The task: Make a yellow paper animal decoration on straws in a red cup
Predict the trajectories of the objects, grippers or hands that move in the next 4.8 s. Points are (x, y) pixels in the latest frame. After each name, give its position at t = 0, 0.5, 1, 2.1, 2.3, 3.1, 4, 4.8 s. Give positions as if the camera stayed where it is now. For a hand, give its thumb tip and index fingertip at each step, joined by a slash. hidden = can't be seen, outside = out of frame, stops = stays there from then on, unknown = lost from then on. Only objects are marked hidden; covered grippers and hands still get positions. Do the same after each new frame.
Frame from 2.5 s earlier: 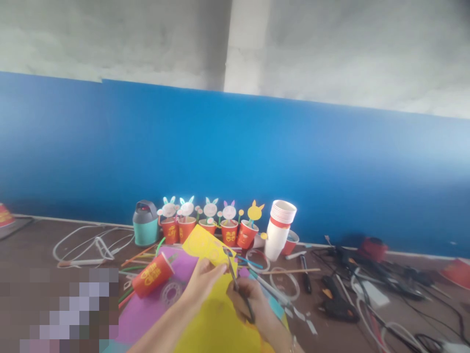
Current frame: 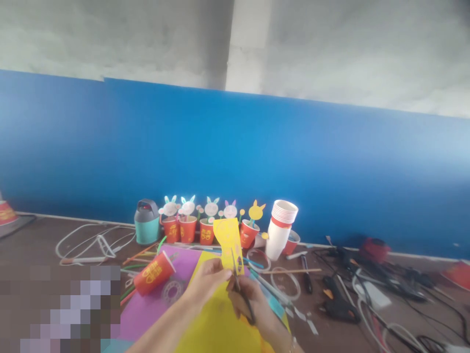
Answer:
yellow paper strip: (229, 242) (229, 242) (230, 243) (232, 244) (233, 244) (236, 245) (245, 251) (250, 262)
left hand: (236, 273)/(235, 281) (236, 273)/(240, 275) (234, 276)/(239, 273) (232, 277)/(234, 277) (231, 277)/(233, 278) (229, 275)/(228, 278) (225, 274)/(218, 274) (224, 271)/(217, 274)
right hand: (226, 293)/(231, 293) (225, 289)/(232, 297) (230, 288)/(237, 302) (230, 289)/(235, 304) (226, 293)/(235, 305) (228, 296)/(231, 302) stops

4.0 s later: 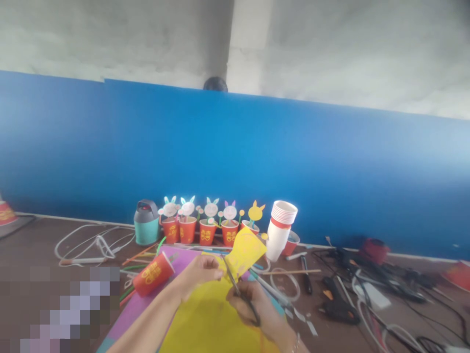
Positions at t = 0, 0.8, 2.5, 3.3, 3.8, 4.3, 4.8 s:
black-handled scissors: (236, 288) (237, 289) hidden (248, 274) (249, 267) (246, 270) (254, 272)
yellow paper strip: (245, 252) (249, 262) (248, 277) (230, 267) stops
small yellow paper cutout: hidden (220, 265) (215, 265) (214, 295) hidden hidden hidden
left hand: (225, 275)/(217, 275) (223, 271)/(216, 274) (217, 266)/(212, 268) (213, 286)/(207, 291) (238, 282)/(237, 292) (234, 299)/(242, 291) (218, 276)/(216, 273)

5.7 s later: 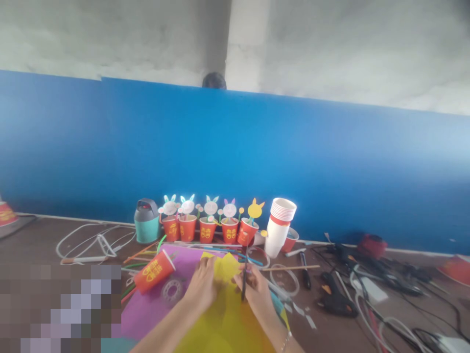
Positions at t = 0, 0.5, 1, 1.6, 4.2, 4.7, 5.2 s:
yellow paper strip: (226, 267) (225, 270) (224, 269) (223, 267) (238, 257) stops
left hand: (215, 284)/(217, 262) (216, 286)/(216, 259) (219, 284)/(216, 254) (226, 273)/(224, 272) (239, 273)/(237, 275) (243, 280)/(242, 285) (244, 283)/(242, 285)

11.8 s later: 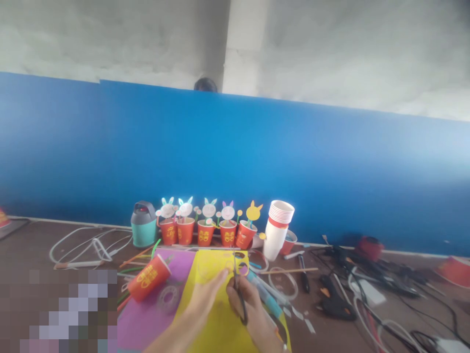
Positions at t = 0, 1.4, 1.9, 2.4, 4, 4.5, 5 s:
right hand: (223, 290)/(230, 297) (222, 292)/(231, 299) (228, 287)/(228, 295) (221, 290)/(223, 296) (225, 300)/(226, 303) (224, 294)/(224, 270) (223, 296)/(223, 274)

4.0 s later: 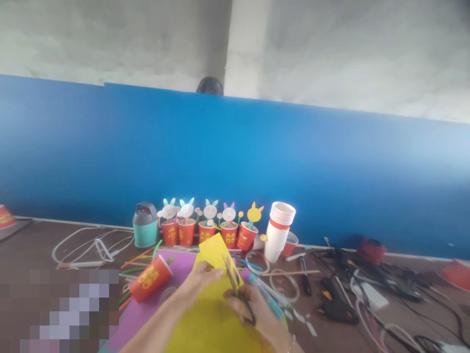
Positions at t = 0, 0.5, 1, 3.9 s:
yellow paper strip: (220, 258) (223, 256) (223, 256) (230, 255)
right hand: (226, 302)/(227, 305) (225, 296)/(225, 272) (224, 297)/(224, 275) (223, 295)/(225, 279)

